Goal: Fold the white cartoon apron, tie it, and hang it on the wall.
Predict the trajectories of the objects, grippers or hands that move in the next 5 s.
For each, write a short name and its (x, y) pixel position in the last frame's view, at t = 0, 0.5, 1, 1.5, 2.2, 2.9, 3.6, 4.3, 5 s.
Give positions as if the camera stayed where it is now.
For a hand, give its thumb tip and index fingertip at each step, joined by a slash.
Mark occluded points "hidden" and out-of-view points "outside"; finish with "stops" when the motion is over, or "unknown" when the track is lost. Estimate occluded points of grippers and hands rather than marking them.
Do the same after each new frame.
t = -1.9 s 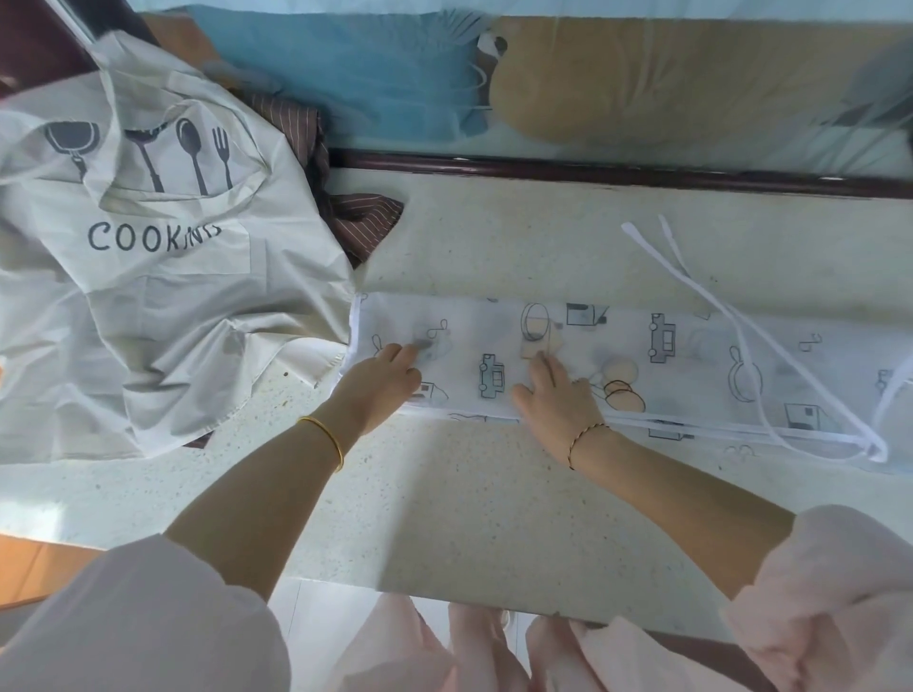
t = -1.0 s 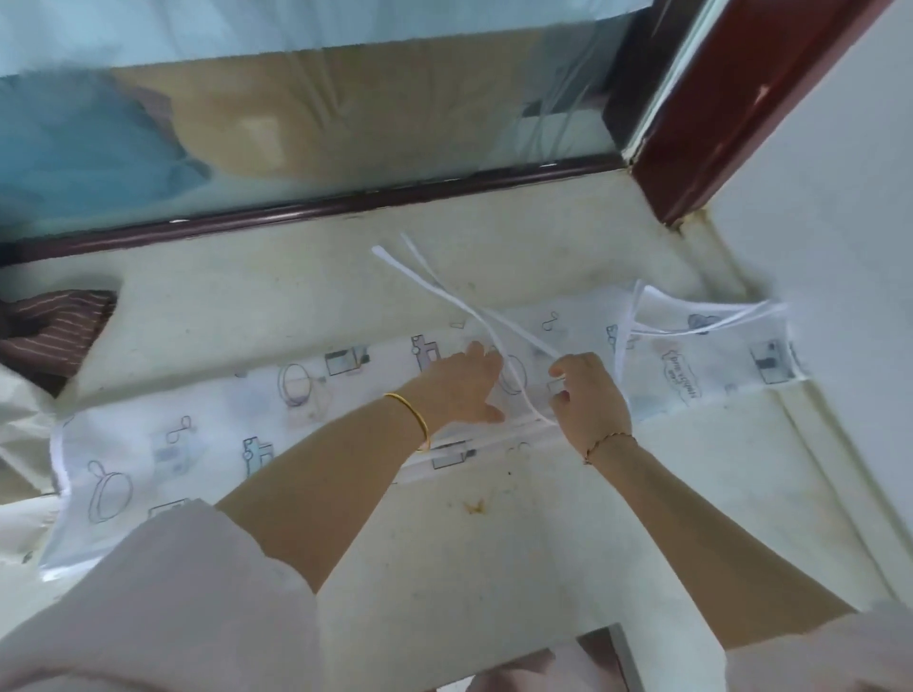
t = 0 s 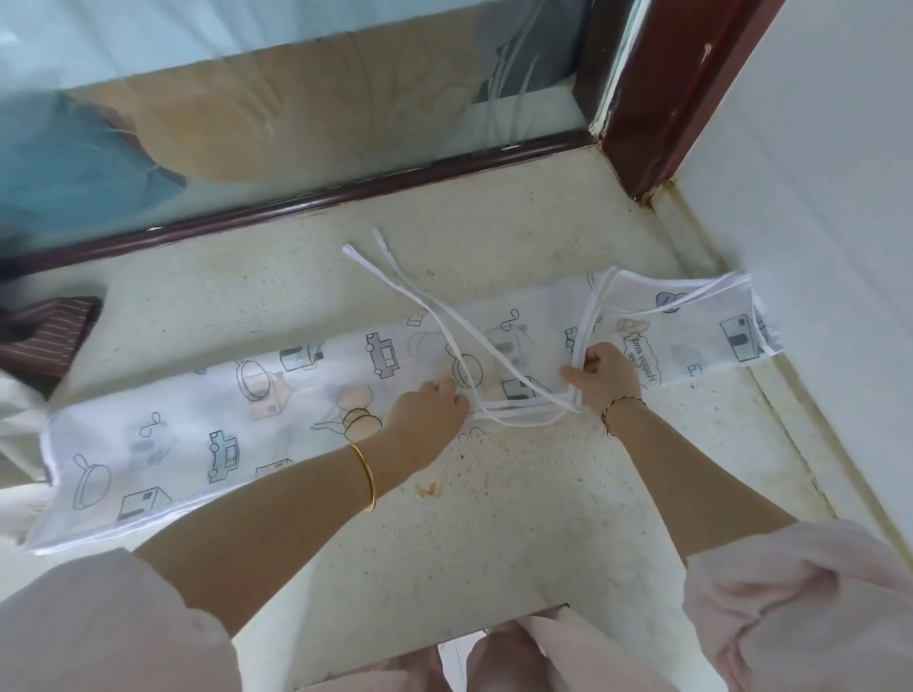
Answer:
white cartoon-print apron: (407, 378) (401, 391) (398, 381) (392, 343) (466, 365) (436, 394) (414, 416) (404, 421) (395, 441)
left hand: (425, 422)/(452, 394) (426, 442)/(450, 423) (445, 411)/(445, 357) (447, 376)/(434, 324) (517, 336)/(526, 266) (410, 341)/(428, 323) (317, 553)/(351, 530) (305, 585)/(348, 533) outside/(273, 677)
right hand: (562, 366)/(576, 364) (565, 367)/(578, 357) (475, 407)/(473, 386) (622, 519)/(628, 539) (544, 332)/(565, 293) (540, 312)/(521, 265) (402, 490)/(387, 472) (384, 507)/(379, 478) (372, 594)/(350, 561)

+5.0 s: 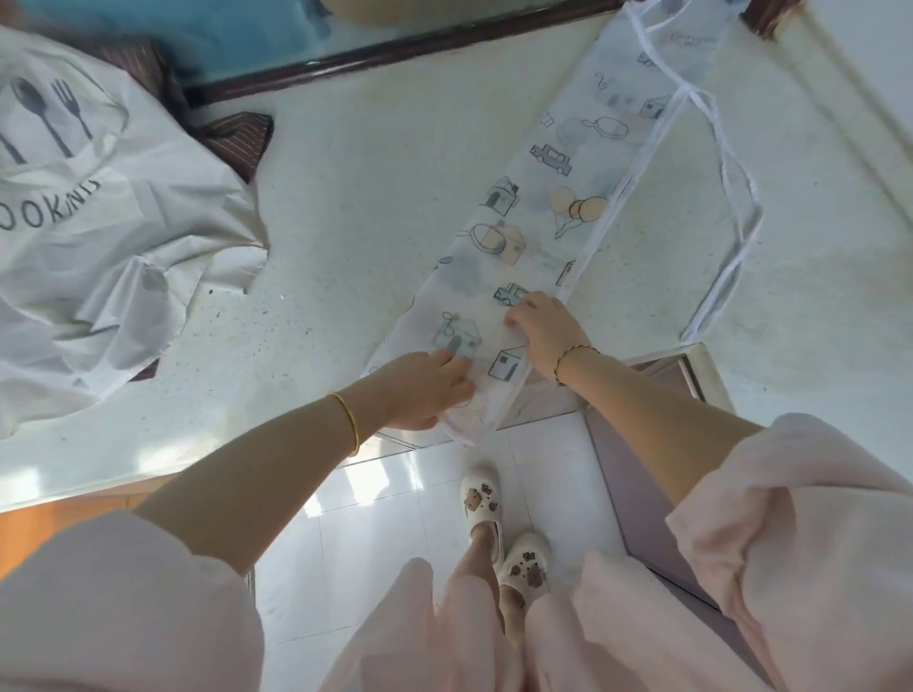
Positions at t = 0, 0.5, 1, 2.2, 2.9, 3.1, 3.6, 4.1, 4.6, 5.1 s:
white cartoon-print apron: (549, 214) (595, 229) (626, 138) (660, 110) (624, 145) (619, 149) (606, 163) (602, 156) (614, 154) (605, 156)
left hand: (435, 406)/(456, 386) (546, 302)/(563, 303) outside (644, 57)/(600, 53) (601, 129)/(584, 161) (589, 113)/(581, 129) (568, 144)/(555, 148) (567, 133)/(541, 146) (607, 142)/(616, 109) (568, 141)/(583, 118)
right hand: (533, 330)/(509, 312) (637, 293)/(600, 276) (677, 260)/(666, 261) (714, 119)/(694, 140) (676, 156)/(672, 169) (670, 159)/(679, 173) (663, 174)/(671, 184) (663, 169)/(671, 172) (683, 169)/(673, 150) (665, 168)/(657, 120)

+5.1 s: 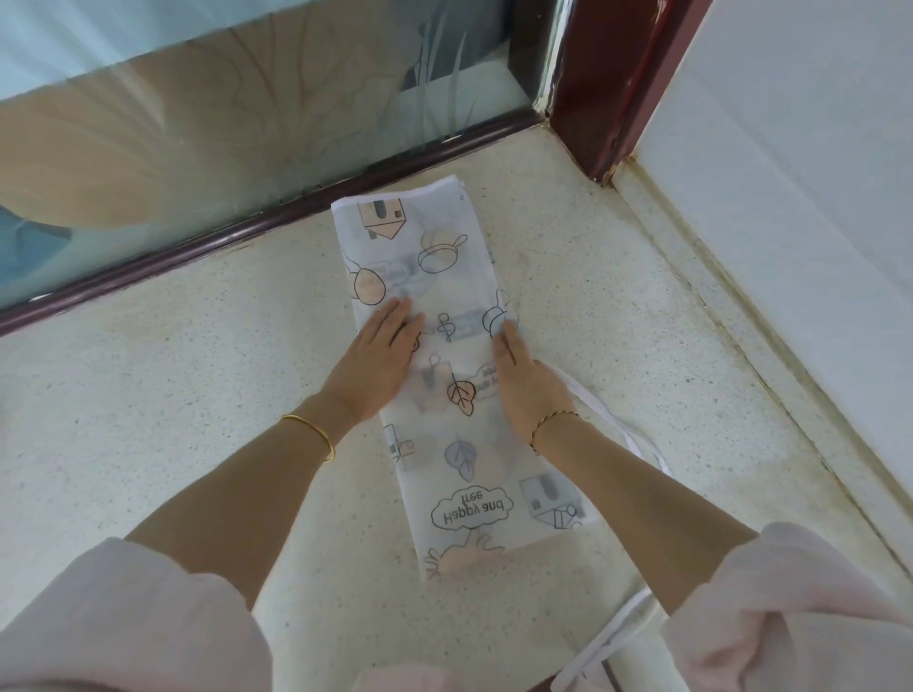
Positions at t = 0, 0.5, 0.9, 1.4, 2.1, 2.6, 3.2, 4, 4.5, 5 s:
white cartoon-print apron: (449, 371) (451, 367) (459, 366) (461, 352) (471, 323) (479, 333) (478, 388) (474, 417) (478, 417) (488, 416)
left hand: (403, 356)/(417, 320) (409, 492)/(438, 436) (416, 487)/(454, 437) (424, 450)/(447, 426) (395, 318)/(416, 340) (421, 385)/(407, 375) (414, 304)/(378, 294) (412, 369)/(381, 333) (415, 357)/(428, 299) (448, 381)/(480, 313)
right hand: (521, 381)/(500, 322) (517, 370)/(508, 332) (527, 368)/(526, 345) (562, 371)/(516, 360) (539, 370)/(539, 365) (543, 350)/(549, 357) (536, 388)/(550, 399) (530, 360)/(542, 364) (536, 358)/(551, 350) (487, 443)/(516, 376)

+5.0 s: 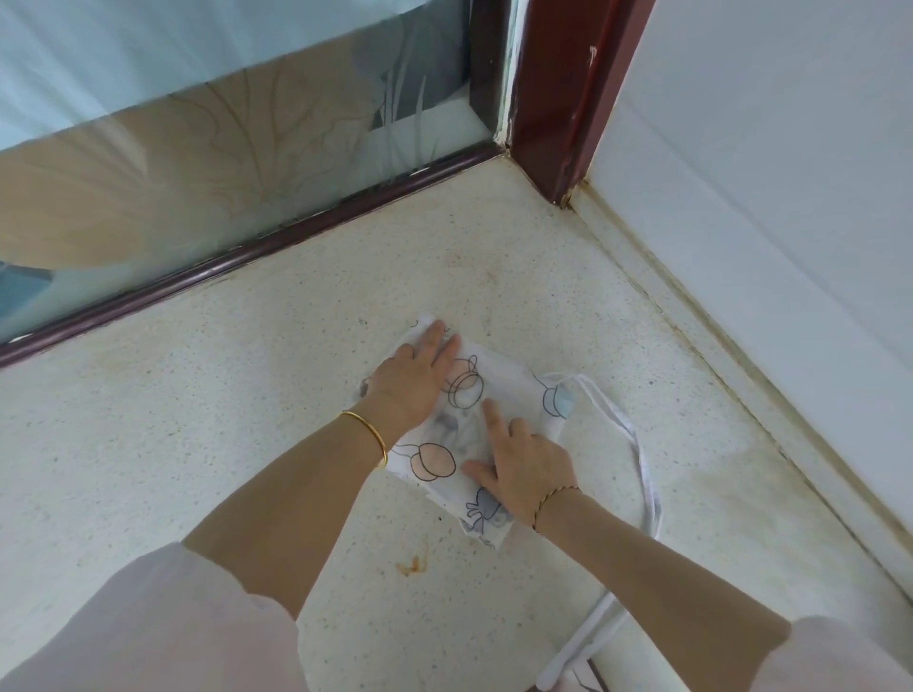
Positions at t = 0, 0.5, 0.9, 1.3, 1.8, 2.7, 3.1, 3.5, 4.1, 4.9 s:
white cartoon-print apron: (465, 428) (457, 427) (463, 425) (456, 424) (453, 424) (464, 133) (449, 383) (444, 414) stops
left hand: (426, 398)/(452, 330) (424, 411)/(438, 357) (429, 399)/(437, 354) (394, 392)/(362, 358) (408, 397)/(376, 387) (385, 186)/(400, 168) (438, 440)/(460, 425) (368, 384)/(362, 339) (434, 453)/(449, 400) (432, 507)/(436, 460)
right hand: (464, 454)/(489, 388) (450, 493)/(485, 392) (467, 536)/(473, 411) (465, 490)/(474, 414) (469, 500)/(476, 426) (515, 308)/(526, 228) (550, 377)/(524, 334) (475, 436)/(467, 431) (477, 473)/(459, 402) (491, 501)/(474, 425)

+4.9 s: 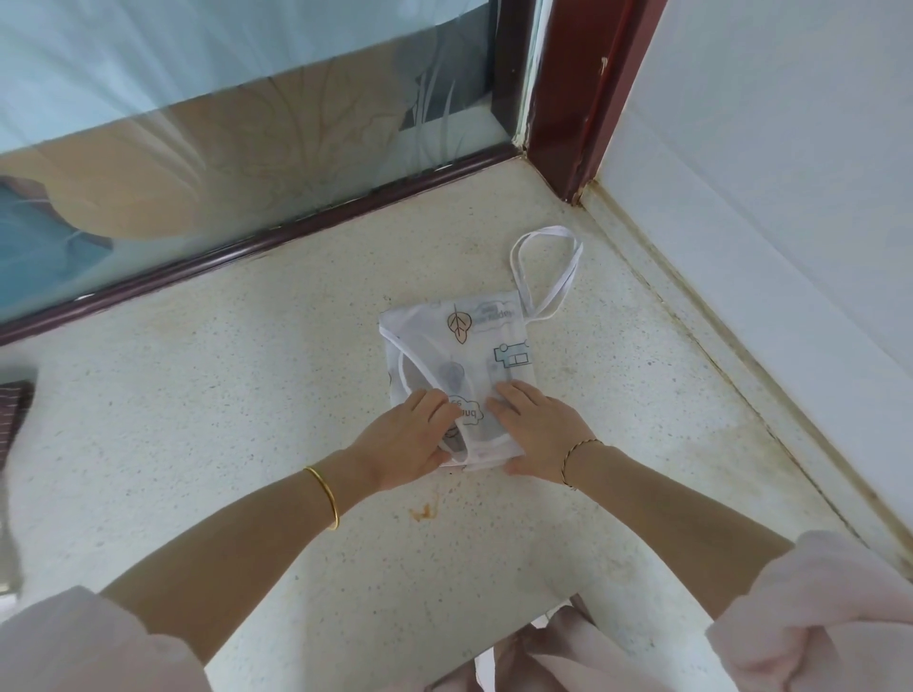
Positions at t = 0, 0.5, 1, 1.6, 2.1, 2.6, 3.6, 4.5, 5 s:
white cartoon-print apron: (459, 380) (459, 383) (458, 381) (469, 402) (487, 396) (479, 390) (461, 393) (457, 396) (465, 393)
left hand: (444, 462)/(450, 419) (456, 477)/(458, 437) (448, 450)/(464, 428) (465, 471)/(456, 440) (419, 349)/(443, 385) (419, 383)/(429, 392) (411, 372)/(389, 370) (407, 351)/(401, 359) (445, 356)/(459, 333)
right hand: (498, 460)/(485, 392) (499, 447)/(490, 403) (488, 470)/(490, 408) (515, 429)/(514, 431) (527, 396)/(515, 383) (512, 363)/(520, 361) (513, 364)/(516, 361) (509, 347)/(515, 342) (514, 362)/(513, 349)

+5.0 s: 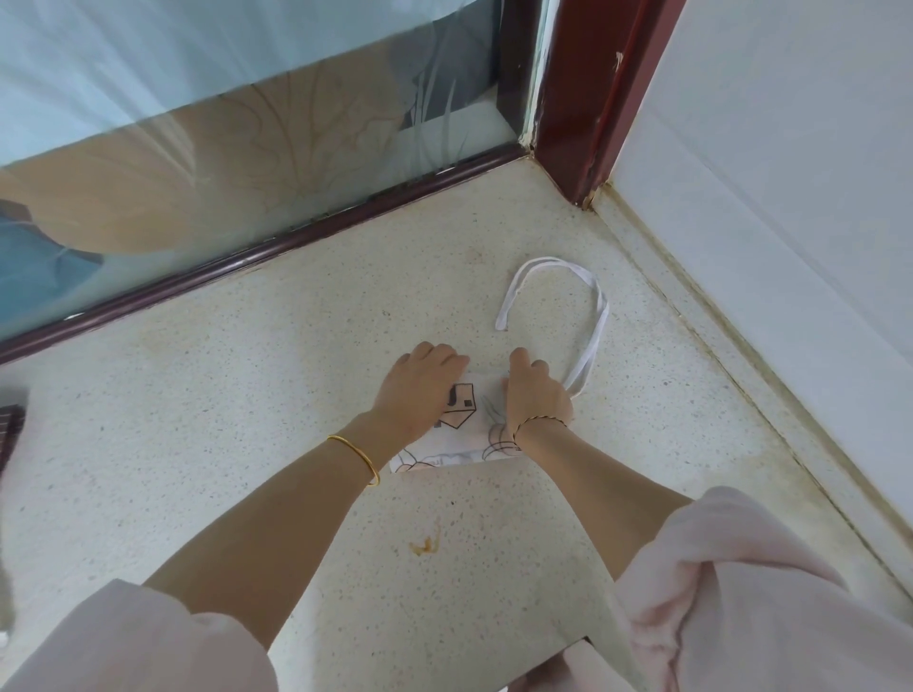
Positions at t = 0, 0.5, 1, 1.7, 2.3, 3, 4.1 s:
white cartoon-print apron: (468, 417) (480, 420) (472, 434) (474, 437) (469, 437) (464, 423) (468, 420)
left hand: (446, 377)/(462, 351) (457, 380)/(459, 361) (449, 395)/(449, 380) (419, 456)/(435, 433) (458, 492)/(455, 443) (431, 467)/(441, 455) (460, 399)/(449, 375)
right hand: (519, 384)/(519, 368) (535, 403)/(569, 404) (532, 405)/(551, 418) (502, 427)/(488, 397) (505, 433)/(495, 400) (512, 419)/(508, 416) (495, 393)/(509, 374)

